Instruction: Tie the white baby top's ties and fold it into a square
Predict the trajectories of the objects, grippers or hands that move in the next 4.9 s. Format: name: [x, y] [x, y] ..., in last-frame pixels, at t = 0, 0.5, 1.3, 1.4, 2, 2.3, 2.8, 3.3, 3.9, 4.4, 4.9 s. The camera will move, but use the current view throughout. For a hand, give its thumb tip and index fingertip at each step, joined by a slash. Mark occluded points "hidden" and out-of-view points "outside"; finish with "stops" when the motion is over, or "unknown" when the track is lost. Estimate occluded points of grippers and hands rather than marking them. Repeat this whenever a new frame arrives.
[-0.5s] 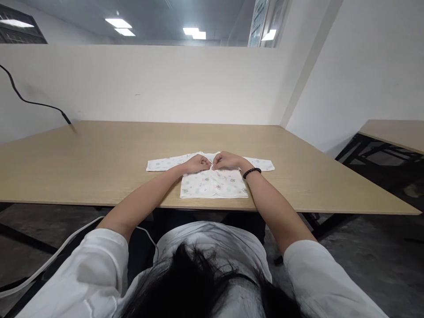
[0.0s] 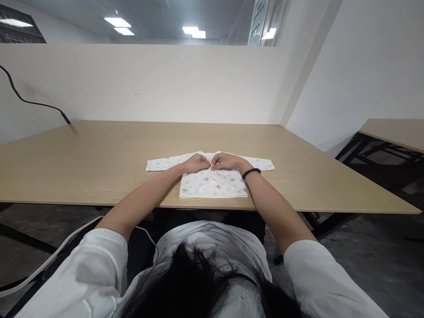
left hand: [211, 168]/[206, 171] [210, 170]/[207, 170] [209, 171]/[208, 170] [210, 171]/[208, 170] [209, 171]/[207, 170] [209, 171]/[207, 170] [209, 170]/[208, 170] [208, 170]/[211, 165] [208, 169]/[210, 170] [206, 170]/[210, 171] [215, 182]/[210, 179]
right hand: [213, 172]/[214, 170] [213, 170]/[215, 171] [213, 170]/[212, 167] [213, 170]/[212, 168] [215, 170]/[214, 170] [213, 170]/[217, 170] [214, 169]/[215, 170] [207, 169]/[220, 163] [208, 180]/[218, 174] [214, 180]/[219, 179] [220, 180]/[223, 173]

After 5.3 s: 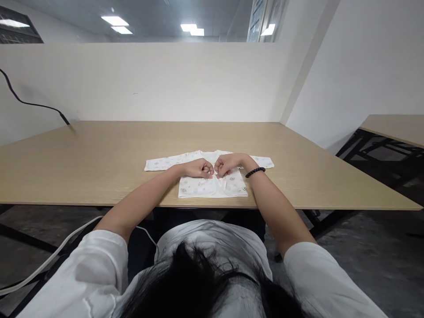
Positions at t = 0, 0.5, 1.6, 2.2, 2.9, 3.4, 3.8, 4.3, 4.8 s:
left hand: [215, 180]/[210, 178] [215, 180]/[208, 177] [213, 179]/[207, 177] [210, 179]/[210, 172] [212, 171]/[213, 167] [212, 175]/[216, 165] [180, 161]/[179, 157] [159, 162]/[157, 158] [158, 160]/[161, 159]
right hand: [220, 181]/[220, 176] [218, 178]/[219, 178] [214, 180]/[217, 178] [214, 180]/[220, 174] [212, 185]/[222, 176] [210, 188]/[214, 182] [244, 161]/[242, 158] [259, 162]/[259, 158] unknown

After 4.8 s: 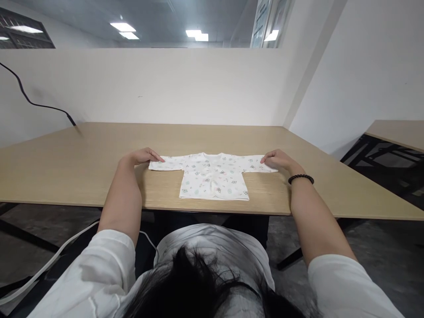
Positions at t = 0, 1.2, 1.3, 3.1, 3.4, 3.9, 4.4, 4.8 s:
white patterned baby top: [213, 175] [205, 166] [205, 166] [209, 168] stops
left hand: [161, 162]/[163, 162] [162, 147]/[157, 153] [170, 148]/[165, 153] [162, 165]/[157, 164] [160, 156]/[159, 152] [168, 141]/[169, 135] [188, 143]/[188, 138] [208, 162]/[209, 153]

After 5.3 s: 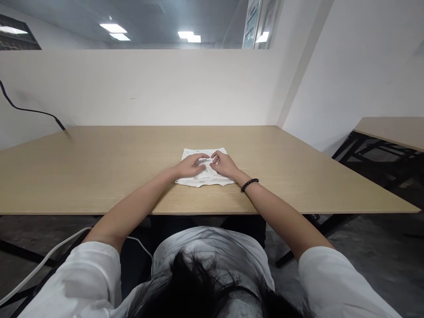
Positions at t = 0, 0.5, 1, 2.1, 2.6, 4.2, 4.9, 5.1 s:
left hand: [206, 167]/[210, 161] [207, 171]/[206, 166] [205, 169]/[207, 164] [204, 172]/[204, 158] [191, 193]/[191, 184] [185, 168]/[189, 164] [186, 158]/[186, 152] [184, 160]/[182, 151]
right hand: [212, 166]/[211, 161] [207, 164]/[210, 165] [211, 168]/[209, 161] [207, 174]/[207, 154] [228, 192]/[225, 181] unknown

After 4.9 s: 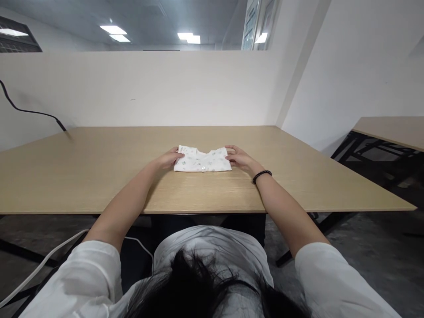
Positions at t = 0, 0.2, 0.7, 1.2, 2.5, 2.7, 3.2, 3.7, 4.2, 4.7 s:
left hand: [186, 158]/[186, 151] [184, 159]/[182, 151] [194, 162]/[190, 155] [181, 157]/[181, 158] [184, 158]/[184, 160] [184, 159]/[183, 161] [185, 160]/[184, 159] [191, 160]/[191, 154] [200, 157]/[198, 144] [208, 166]/[202, 157]
right hand: [225, 160]/[225, 149] [225, 161]/[223, 151] [214, 162]/[216, 155] [229, 153]/[227, 157] unknown

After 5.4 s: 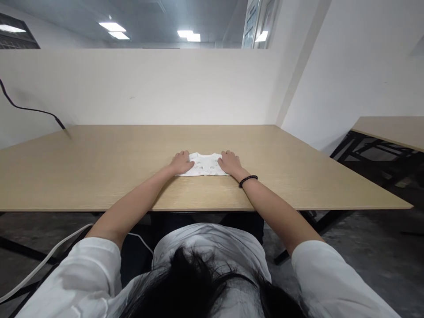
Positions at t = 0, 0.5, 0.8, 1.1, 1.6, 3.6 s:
white patterned baby top: [205, 165] [205, 166] [205, 165] [207, 165] [207, 166] [209, 257]
left hand: [193, 163]/[189, 158] [193, 157]/[190, 157] [188, 155]/[188, 157] [185, 158]/[186, 156] [204, 168]/[206, 161] [191, 267]/[211, 253]
right hand: [220, 159]/[221, 158] [224, 154]/[225, 154] [225, 156]/[226, 153] [229, 159]/[228, 153] [206, 163]/[203, 161] [218, 254]/[208, 247]

